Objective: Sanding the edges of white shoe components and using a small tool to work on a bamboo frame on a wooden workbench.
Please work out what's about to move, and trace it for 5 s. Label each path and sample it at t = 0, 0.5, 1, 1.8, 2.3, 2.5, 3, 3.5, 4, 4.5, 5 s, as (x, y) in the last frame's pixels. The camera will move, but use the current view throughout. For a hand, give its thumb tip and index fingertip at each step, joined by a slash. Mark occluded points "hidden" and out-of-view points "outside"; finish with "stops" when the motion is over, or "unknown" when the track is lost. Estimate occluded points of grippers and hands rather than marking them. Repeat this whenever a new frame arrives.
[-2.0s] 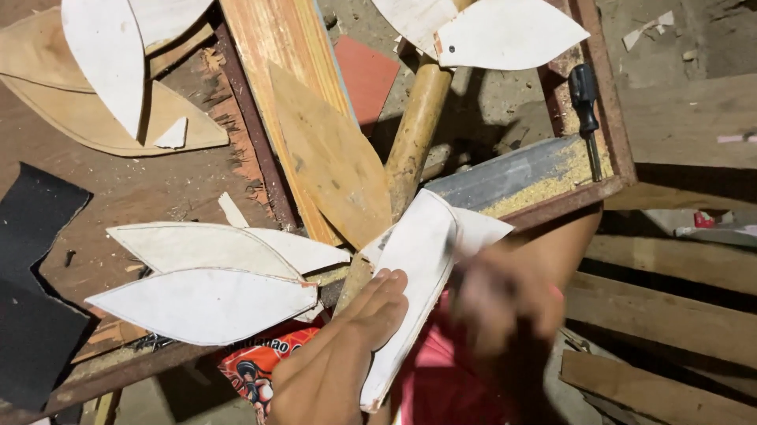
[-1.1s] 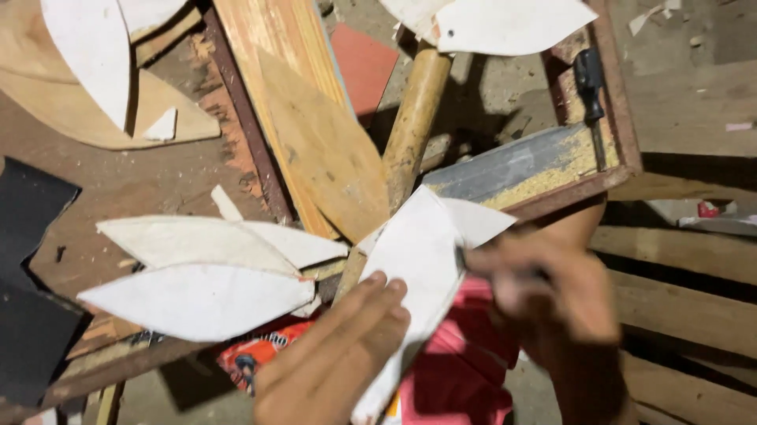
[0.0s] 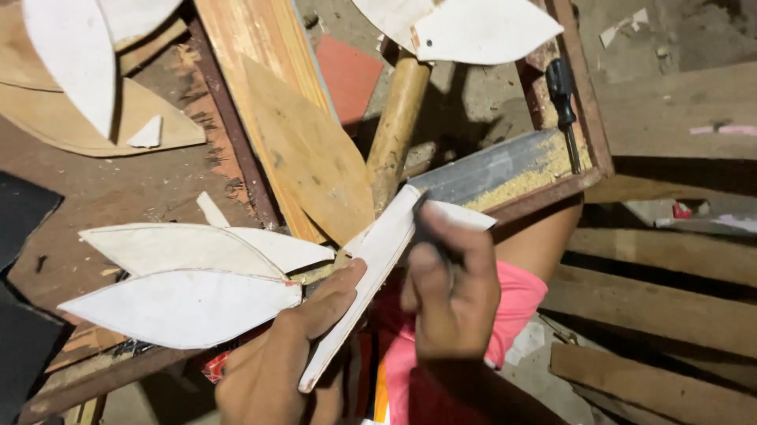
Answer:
folded black sandpaper piece: (428, 230) (416, 231) (449, 253) (448, 295) (431, 276) (429, 277) (428, 267) (449, 274) (452, 269) (508, 209) (533, 245)
broad white leaf-shaped cutout: (369, 277) (361, 275) (1, 264) (120, 224) stops
narrow off-white leaf-shaped cutout: (76, 50) (76, 50) (76, 50) (30, 7) (108, 98) (130, 189) (131, 267) (140, 275) stops
large white cutout with tan edge: (144, 17) (144, 17) (144, 17) (144, 17) (144, 17) (144, 17) (144, 17) outside outside (334, 226) (331, 296)
left hand: (317, 318)/(353, 299) (320, 331)/(342, 304) (89, 335)/(52, 304) (69, 83)/(43, 81) (54, 174)/(50, 166) (13, 205)/(10, 199) outside (162, 27)/outside (100, 46)/(90, 63) (224, 190)/(204, 193) (253, 340)/(278, 262)
right hand: (418, 282)/(417, 264) (406, 265)/(410, 252) (441, 262)/(442, 232) (432, 304)/(437, 269) (422, 282)/(418, 256) (420, 283)/(414, 257) (428, 280)/(418, 256) (449, 284)/(438, 260) (454, 281)/(442, 257) (502, 250)/(516, 177) (485, 263)/(486, 223)

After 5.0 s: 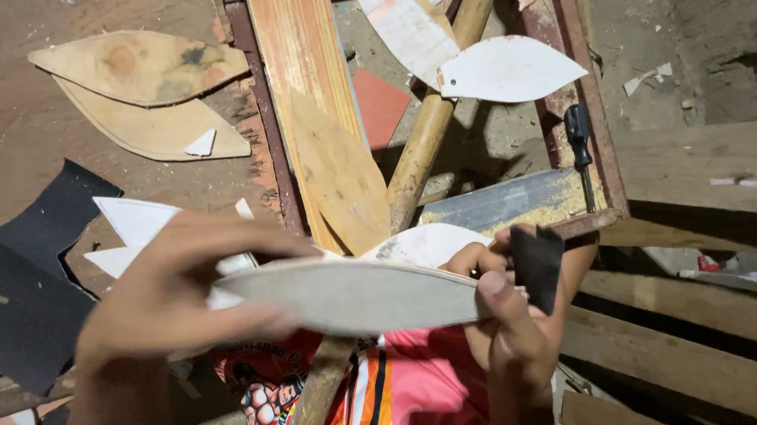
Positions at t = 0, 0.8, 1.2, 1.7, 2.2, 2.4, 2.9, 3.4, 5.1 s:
folded black sandpaper piece: (536, 266) (457, 230) (420, 227) hidden hidden hidden hidden hidden hidden
large white cutout with tan edge: (352, 295) (357, 282) (361, 283) (353, 285) (365, 281) (357, 286) (352, 282) (346, 289) (335, 280)
left hand: (288, 319)/(311, 260) (351, 300)/(375, 245) (362, 290)/(383, 257) (351, 284)/(373, 252) (370, 289)/(382, 256) (363, 291)/(371, 255) (354, 298)/(366, 248) (349, 283)/(362, 244) (354, 292)/(370, 258)
right hand: (491, 277)/(495, 244) (437, 247)/(462, 208) (415, 231)/(424, 193) (432, 254)/(398, 196) (426, 238)/(397, 213) (397, 278)/(379, 254) (428, 240)/(394, 206) (435, 219)/(408, 183) (466, 205)/(455, 163)

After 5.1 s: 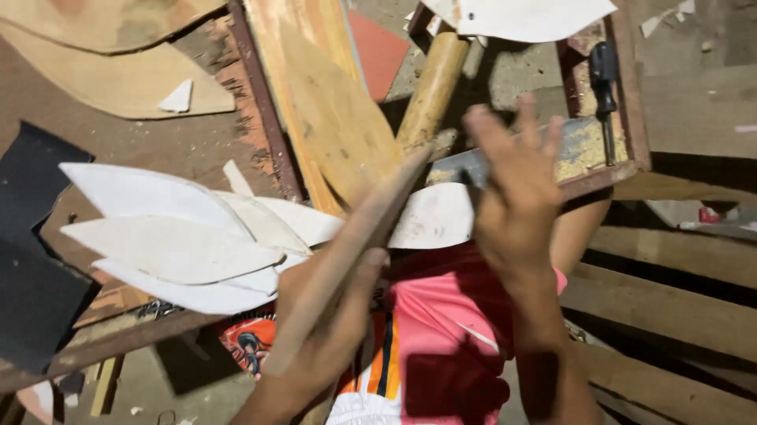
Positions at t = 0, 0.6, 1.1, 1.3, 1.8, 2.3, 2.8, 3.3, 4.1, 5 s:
large white cutout with tan edge: (345, 260) (325, 235) (333, 233) (332, 264) (355, 269) (361, 273) (382, 268) (380, 269) (427, 263) (442, 251)
left hand: (366, 270)/(381, 231) (312, 262)/(305, 231) (328, 261)/(313, 239) (362, 268)/(354, 237) (371, 269)/(376, 233) (378, 282)/(390, 232) (380, 284)/(396, 233) (385, 277)/(399, 225) (424, 260)/(429, 217) (443, 297)/(448, 206)
right hand: (487, 167)/(478, 118) (470, 189)/(459, 133) (443, 187)/(427, 141) (442, 184)/(429, 137) (434, 194)/(440, 138) (442, 198)/(436, 175) (464, 225)/(426, 184) (446, 202)/(422, 173) (433, 278)/(456, 186) (440, 264)/(526, 199)

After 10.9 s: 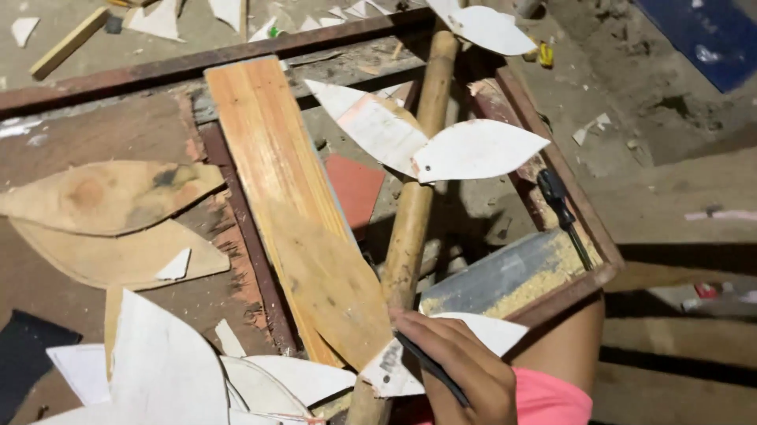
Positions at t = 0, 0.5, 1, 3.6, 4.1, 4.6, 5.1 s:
folded black sandpaper piece: (432, 368) (414, 387) (431, 385) (416, 391) (427, 395) (386, 417) (396, 423)
right hand: (422, 353)/(399, 324) (408, 370)/(388, 341) (433, 368)/(408, 339) (412, 377)/(386, 350) (424, 379)/(400, 352) (380, 402)/(352, 378) (392, 406)/(365, 376)

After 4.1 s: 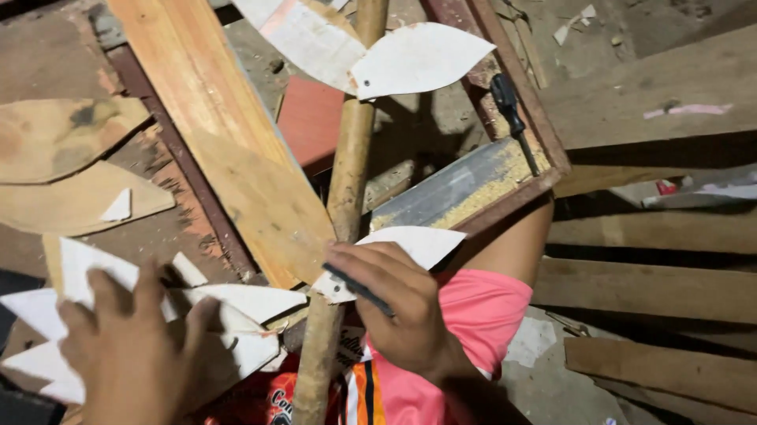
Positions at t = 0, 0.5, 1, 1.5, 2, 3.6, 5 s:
folded black sandpaper piece: (358, 289) (323, 310) (331, 314) (349, 302) (383, 257) hidden hidden
stained brown leaf-shaped cutout: (57, 138) (57, 138) (57, 138) (32, 122) (316, 268) (322, 303) (322, 304)
left hand: (210, 300)/(158, 254) (167, 290)/(98, 275) (67, 169)/(10, 114) (39, 129)/(39, 112) (287, 291)/(287, 262) (280, 386)/(319, 276) (286, 374)/(313, 274)
right hand: (357, 277)/(331, 257) (319, 299)/(289, 282) (329, 301)/(299, 279) (343, 289)/(317, 266) (375, 275)/(388, 212) (380, 275)/(360, 232) (379, 224)/(392, 199)

